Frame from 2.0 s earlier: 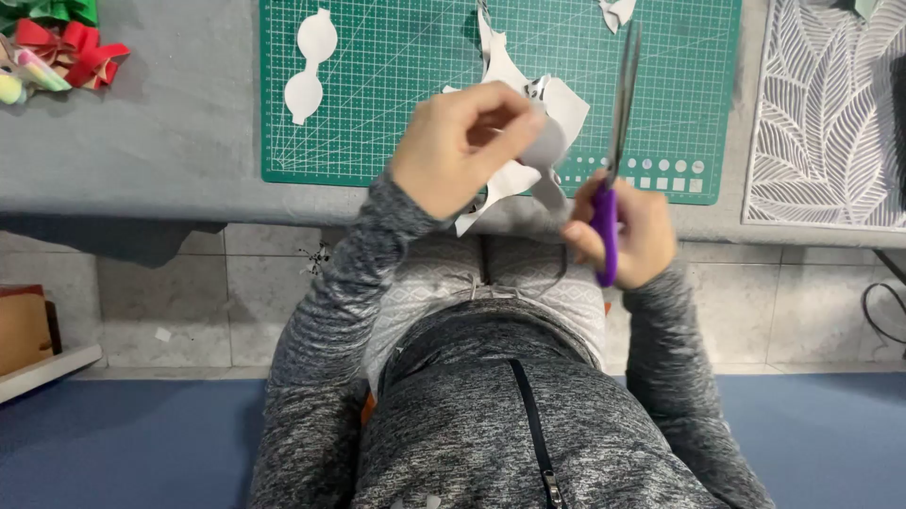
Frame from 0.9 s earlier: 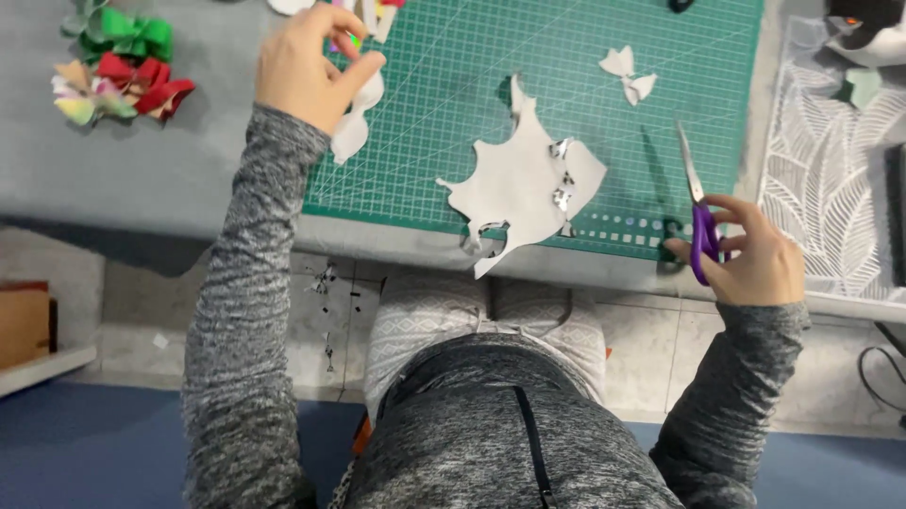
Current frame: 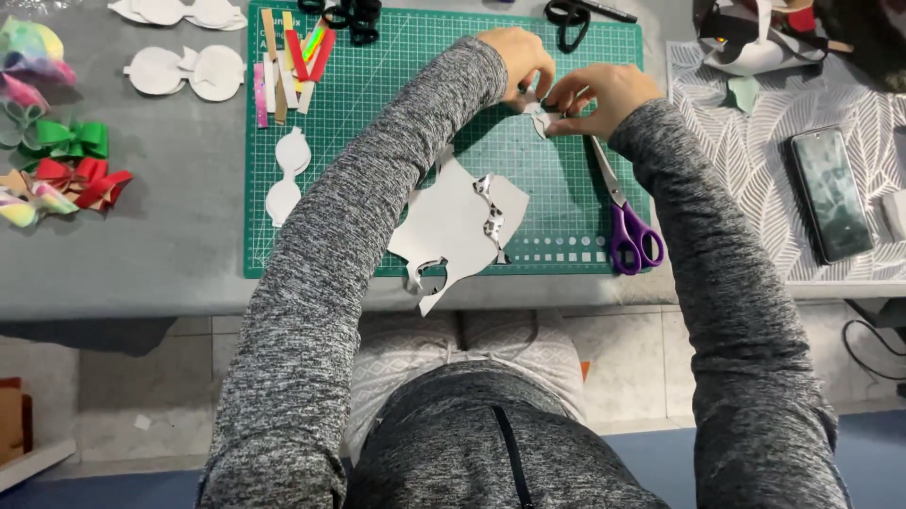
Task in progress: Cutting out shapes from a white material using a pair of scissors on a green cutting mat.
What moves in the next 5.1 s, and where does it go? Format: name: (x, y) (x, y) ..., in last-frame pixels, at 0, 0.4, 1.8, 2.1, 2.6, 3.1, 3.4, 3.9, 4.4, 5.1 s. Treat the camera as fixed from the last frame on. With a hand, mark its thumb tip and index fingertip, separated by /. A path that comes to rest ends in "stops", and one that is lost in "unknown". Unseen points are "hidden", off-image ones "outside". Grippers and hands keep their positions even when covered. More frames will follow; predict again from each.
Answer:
purple-handled scissors: (620, 206) (620, 206) (620, 206) (620, 206) (620, 206) (620, 206) (620, 206) (620, 206) (627, 212) (624, 227)
white double-lobed bow cutout: (286, 181) (286, 181) (302, 188) (312, 183) (280, 168) (239, 139) (202, 114) (219, 120) (175, 151) (175, 151)
white double-lobed bow cutout: (287, 177) (287, 177) (306, 179) (316, 177) (282, 165) (240, 136) (202, 111) (220, 118) (175, 150) (175, 150)
small white bow-tail cutout: (535, 113) (532, 115) (308, 155) (315, 155) (290, 153) (253, 138) (218, 121) (197, 154) stops
left hand: (525, 105)/(538, 93) (516, 113)/(526, 92) (313, 203)/(280, 179) (327, 210)/(299, 188) (280, 190)/(270, 169) (218, 142)/(211, 142) (181, 112)/(181, 116) (212, 121)/(186, 106) (367, 221)/(346, 194) (440, 259)/(419, 211)
right hand: (549, 135)/(559, 105) (537, 138)/(556, 109) (312, 157)/(313, 134) (346, 176)/(303, 131) (326, 171)/(294, 135) (288, 140)/(281, 123) (241, 124)/(254, 110) (323, 161)/(310, 130) (625, 263)/(634, 251) (610, 265)/(629, 230)

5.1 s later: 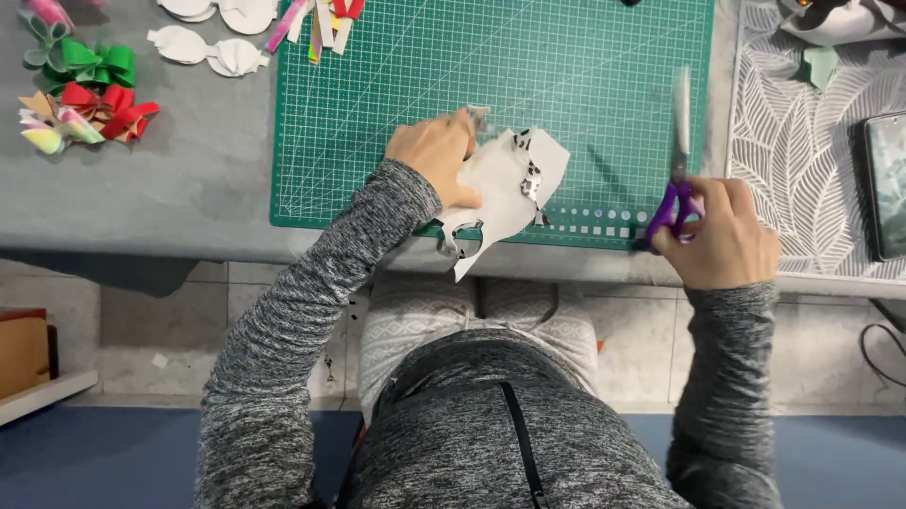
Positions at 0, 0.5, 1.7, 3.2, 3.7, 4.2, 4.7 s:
purple-handled scissors: (678, 184) (621, 209) (725, 230) (570, 226) (570, 227) (574, 228) (571, 240)
large white fabric sheet: (498, 187) (497, 154) (500, 148) (508, 203) (507, 204) (510, 204) (474, 199)
black-and-white patterned scrap strip: (531, 177) (547, 126) (559, 58) stops
left hand: (473, 207)/(455, 153) (494, 172)/(495, 150) (489, 168)/(488, 161) (515, 222)/(515, 215) (512, 222)/(518, 217) (515, 224)/(516, 215) (482, 225)/(489, 214)
right hand: (656, 225)/(684, 188) (569, 227)/(578, 225) (652, 250)/(658, 244) (519, 289)/(520, 247) (521, 291)/(522, 248) (519, 282)/(521, 251) (525, 281)/(520, 265)

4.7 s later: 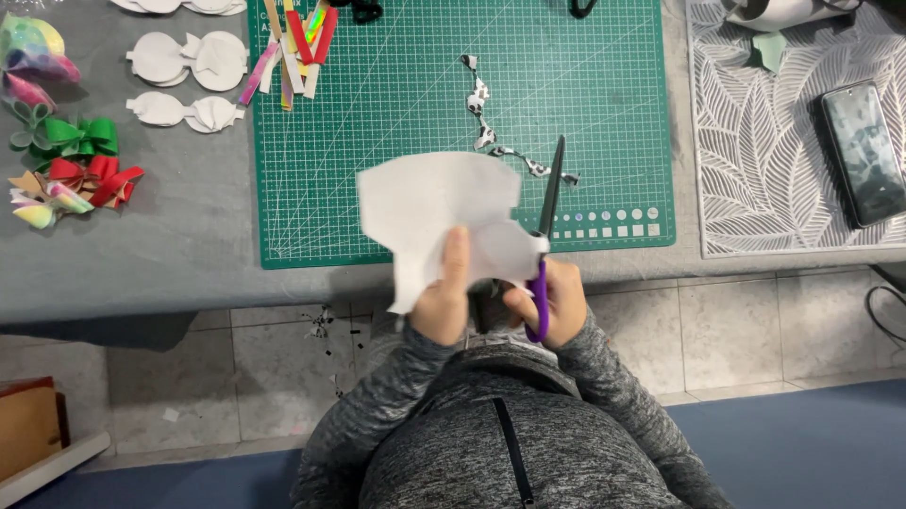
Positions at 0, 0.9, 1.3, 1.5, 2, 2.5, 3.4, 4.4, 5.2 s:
purple-handled scissors: (544, 247) (583, 185) (599, 181) (594, 218) (532, 259) (533, 260) (536, 260) (552, 243) (557, 244)
large white fabric sheet: (444, 219) (469, 180) (482, 168) (476, 158) (478, 153) (484, 154) (485, 151) (482, 194) (477, 192)
left hand: (459, 242)/(466, 231) (471, 225)/(477, 187) (501, 218)/(491, 177) (496, 204)/(490, 168) (494, 210)/(493, 165) (496, 213)/(491, 160) (500, 214)/(495, 155) (521, 223)/(511, 199) (513, 220)/(506, 201)
right hand: (507, 291)/(504, 276) (529, 208)/(536, 208) (546, 209)/(553, 207) (562, 255)/(558, 246) (509, 327)/(521, 292) (509, 330)/(521, 292) (510, 329)/(531, 300) (523, 302)/(501, 277) (528, 305)/(516, 275)

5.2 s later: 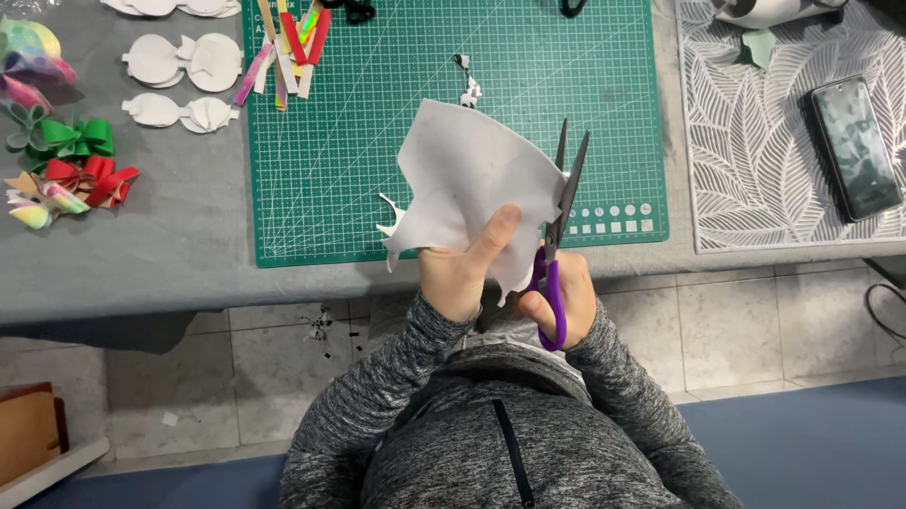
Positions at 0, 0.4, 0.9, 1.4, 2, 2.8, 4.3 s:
purple-handled scissors: (553, 240) (558, 244) (562, 236) (562, 241) (559, 242) (560, 256) (559, 263)
large white fabric sheet: (473, 188) (475, 184) (481, 178) (473, 168) (475, 171) (471, 174) (481, 190)
left hand: (509, 216)/(501, 197) (508, 217)/(502, 197) (512, 220)/(501, 197) (502, 214)/(495, 189) (496, 224)/(488, 190) (489, 227)/(482, 183) (488, 241)/(487, 197)
right hand: (526, 301)/(513, 272) (530, 302)/(533, 291) (537, 299)/(542, 278) (544, 306)/(553, 290) (540, 313)/(544, 287) (543, 321)/(558, 306) (551, 337)/(557, 306)

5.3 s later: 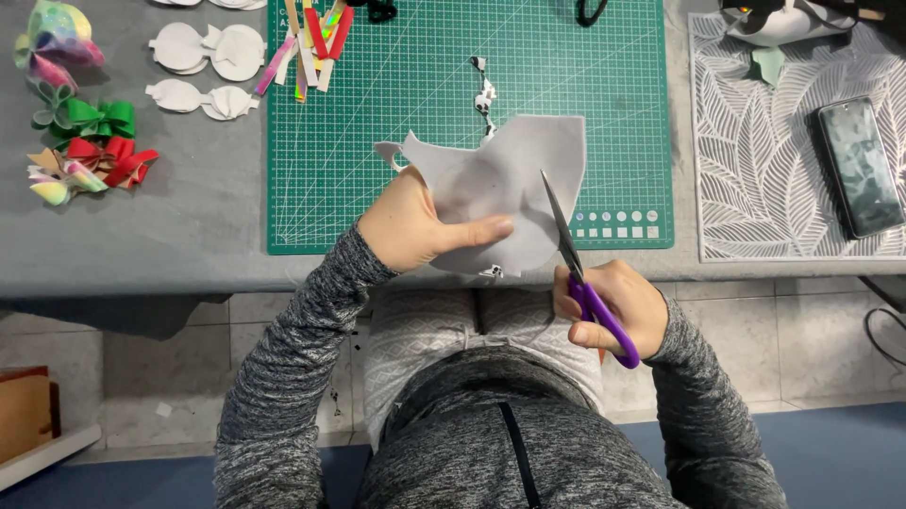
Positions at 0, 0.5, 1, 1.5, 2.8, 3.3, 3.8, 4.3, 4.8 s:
purple-handled scissors: (575, 270) (574, 271) (573, 270) (578, 273) (587, 273) (573, 262) (564, 257) (564, 253) (571, 248)
large white fabric sheet: (503, 194) (505, 199) (508, 204) (510, 204) (522, 209) (522, 210) (519, 213) (520, 213) (528, 214)
left hand: (503, 232)/(499, 192) (503, 241)/(494, 185) (505, 248)/(497, 188) (500, 248)/(498, 194) (510, 253)/(512, 200) (533, 236)/(522, 204) (535, 233)/(529, 203) (536, 233)/(531, 204) (526, 202)/(524, 199)
right hand: (574, 342)/(588, 316) (573, 342)/(592, 311) (581, 344)/(593, 312) (579, 345)/(601, 307) (594, 347)/(621, 306) (566, 334)/(570, 311) (538, 321)/(527, 294) (530, 315)/(532, 289) (535, 310)/(531, 259)

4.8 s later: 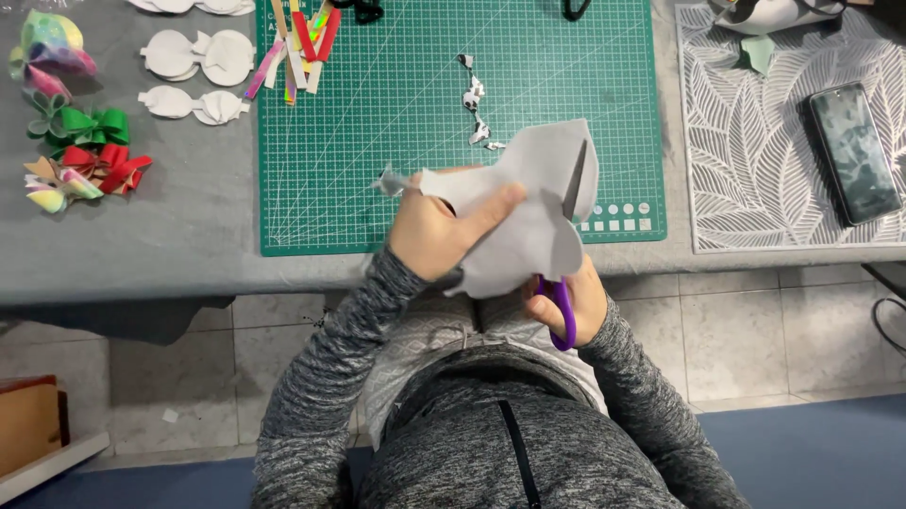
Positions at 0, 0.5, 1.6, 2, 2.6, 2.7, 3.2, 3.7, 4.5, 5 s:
purple-handled scissors: (563, 243) (581, 229) (583, 233) (585, 231) (576, 229) (579, 232) (585, 237) (582, 237) (580, 245) (581, 249)
large white fabric sheet: (518, 209) (542, 238) (548, 237) (549, 235) (544, 220) (549, 224) (554, 236) (553, 239) (544, 239) (540, 241)
left hand: (516, 197)/(515, 195) (532, 230)/(534, 225) (535, 234)/(534, 237) (535, 220)/(536, 222) (561, 196)/(553, 168) (563, 194)/(562, 184) (563, 201)/(547, 204) (561, 202)/(545, 203) (552, 206)/(553, 197) (553, 211)/(550, 208)
right hand: (529, 305)/(525, 255) (542, 301)/(554, 228) (546, 304)/(534, 248) (542, 304)/(545, 236) (538, 299)/(543, 222) (542, 301)/(556, 220) (545, 311)/(549, 225) (547, 306)/(553, 232) (551, 315)/(542, 285) (559, 315)/(548, 312)

